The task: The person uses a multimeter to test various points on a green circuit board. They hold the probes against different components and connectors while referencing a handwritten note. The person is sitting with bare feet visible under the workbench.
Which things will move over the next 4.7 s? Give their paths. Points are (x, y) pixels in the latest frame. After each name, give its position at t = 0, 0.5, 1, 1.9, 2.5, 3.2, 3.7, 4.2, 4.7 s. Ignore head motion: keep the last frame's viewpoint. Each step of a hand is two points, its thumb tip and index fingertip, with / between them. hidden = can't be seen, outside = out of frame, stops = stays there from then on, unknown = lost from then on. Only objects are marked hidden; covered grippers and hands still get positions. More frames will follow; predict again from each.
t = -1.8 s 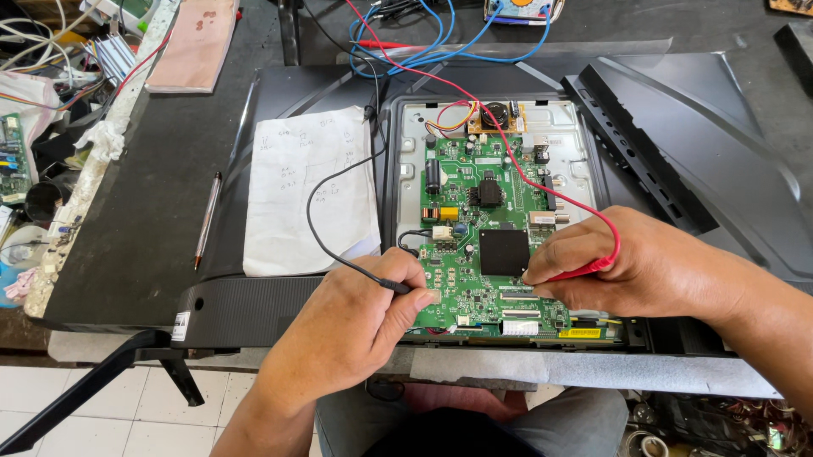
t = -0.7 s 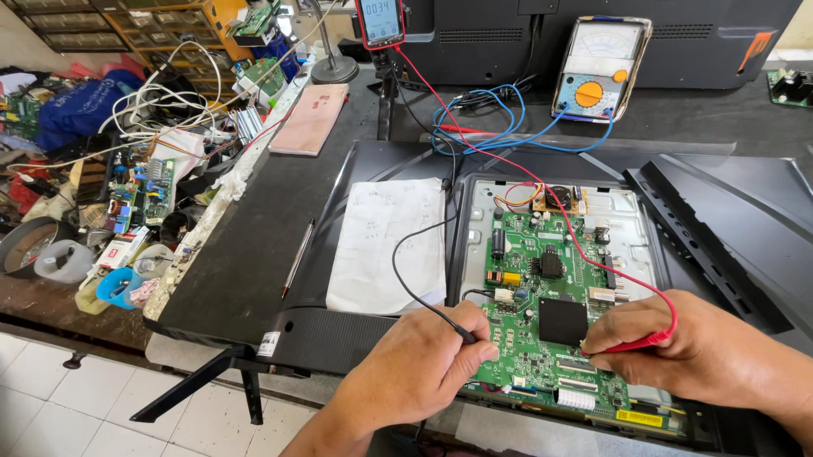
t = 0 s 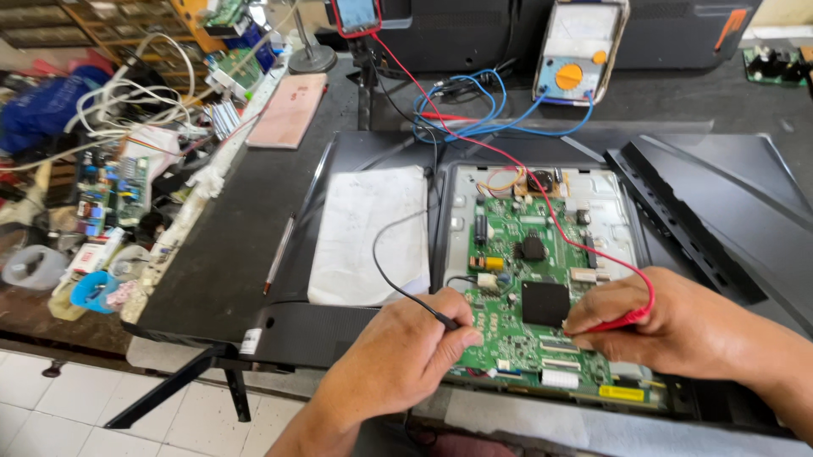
red multimeter probe: (611, 324) (612, 326) (611, 324) (627, 315) (626, 314) (620, 317) (618, 319) (617, 315) (614, 312)
right hand: (583, 348)/(570, 338) (584, 351)/(572, 339) (583, 349)/(574, 339) (599, 345)/(605, 345) (597, 349)/(606, 350) (589, 353)/(608, 352) (588, 353)/(605, 350) (586, 349)/(603, 354) (581, 347)/(611, 351)

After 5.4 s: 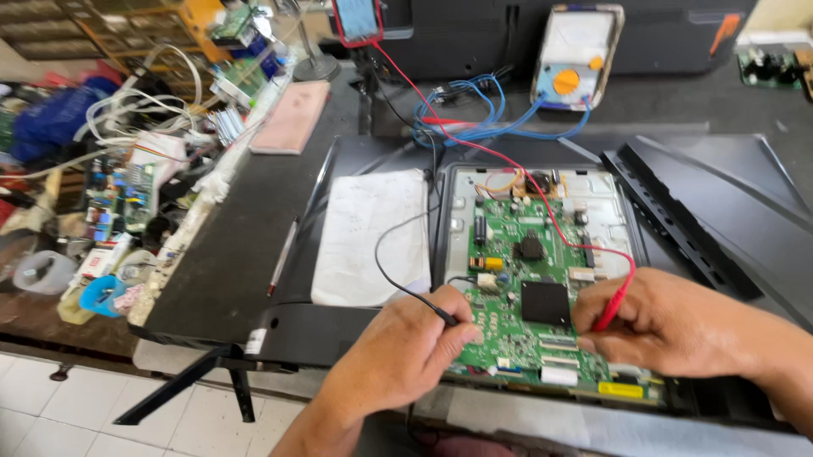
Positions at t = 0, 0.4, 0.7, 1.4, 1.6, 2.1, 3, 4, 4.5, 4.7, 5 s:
red multimeter probe: (610, 310) (612, 302) (610, 314) (587, 288) (571, 275) (561, 294) (558, 311) stops
right hand: (580, 343)/(599, 351) (582, 329)/(571, 322) (584, 339)/(563, 330) (558, 318)/(555, 320) (542, 303)/(544, 306) (526, 319)/(533, 322) (528, 328)/(526, 326) (528, 328)/(534, 331) stops

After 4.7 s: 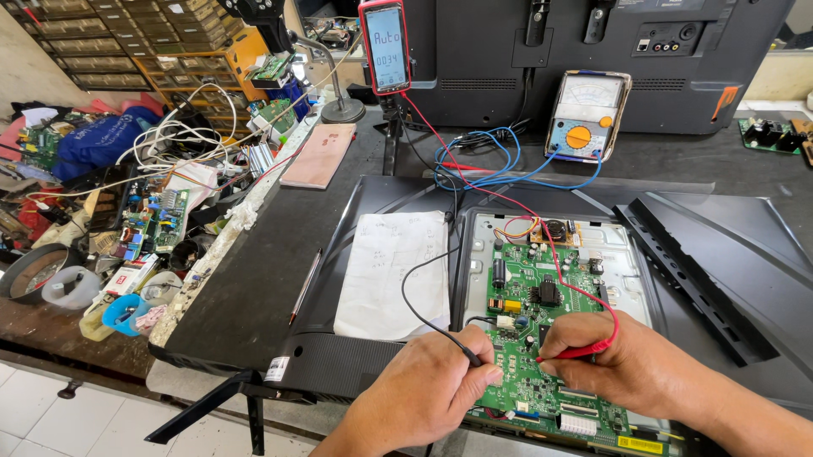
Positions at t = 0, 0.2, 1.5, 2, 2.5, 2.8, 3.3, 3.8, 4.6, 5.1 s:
red multimeter probe: (577, 352) (577, 352) (654, 270) (657, 262) (643, 273) (642, 274) (638, 283) (628, 298) (647, 272) (651, 265)
black multimeter probe: (473, 358) (473, 359) (470, 361) (469, 361) (471, 362) (470, 361) (470, 362) (463, 390) (467, 374) (469, 366)
left hand: (500, 372)/(484, 367) (500, 372)/(484, 367) (498, 370)/(483, 374) (499, 372)/(483, 377) (499, 372)/(486, 373) (497, 371)/(484, 373) (498, 371)/(483, 373) (492, 388)/(484, 381) (493, 377)/(489, 371) (495, 375)/(486, 377)
right hand: (546, 370)/(551, 372) (546, 371)/(551, 374) (613, 275)/(617, 286) (618, 270)/(618, 279) (608, 288)/(616, 302) (603, 293)/(613, 305) (600, 296)/(609, 308) (591, 311)/(598, 320) (609, 281)/(617, 285) (626, 268)/(618, 273)

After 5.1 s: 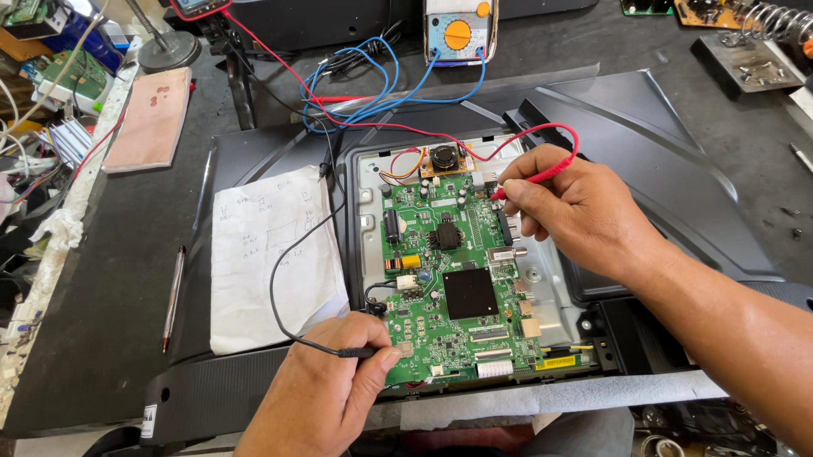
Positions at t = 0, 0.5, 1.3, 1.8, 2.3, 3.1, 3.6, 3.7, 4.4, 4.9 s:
red multimeter probe: (535, 178) (529, 184) (524, 182) (522, 185) (507, 193) (504, 195) (501, 194) stops
right hand: (511, 187)/(505, 194) (504, 197)/(500, 198) (505, 194)/(496, 195) (502, 194)/(490, 195) (495, 201)/(475, 189) (493, 203)/(473, 192) stops

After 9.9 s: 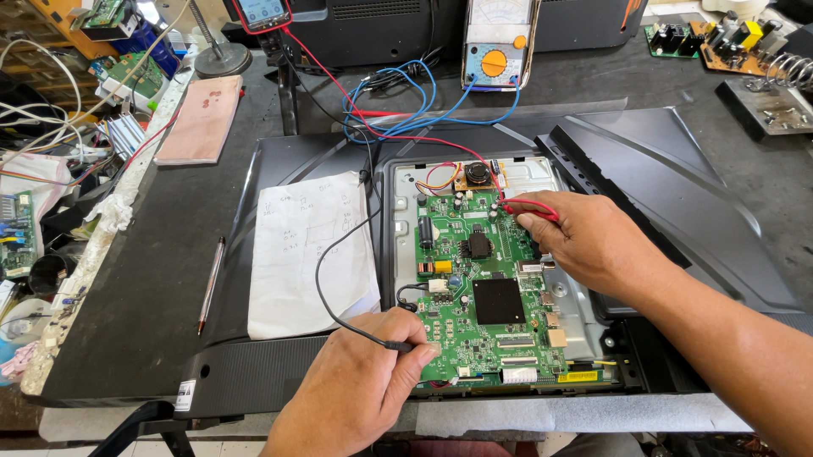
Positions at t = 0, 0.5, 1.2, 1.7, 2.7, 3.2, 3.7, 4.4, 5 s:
red multimeter probe: (532, 209) (532, 210) (533, 209) (533, 210) (534, 210) (534, 209) (594, 169) (561, 195) (556, 198)
right hand: (524, 219)/(508, 206) (524, 220)/(509, 206) (523, 221)/(510, 207) (524, 221)/(508, 208) (523, 220)/(510, 207) (524, 217)/(509, 207) (614, 124)/(579, 172) (530, 207)/(545, 218) (524, 217)/(536, 228)

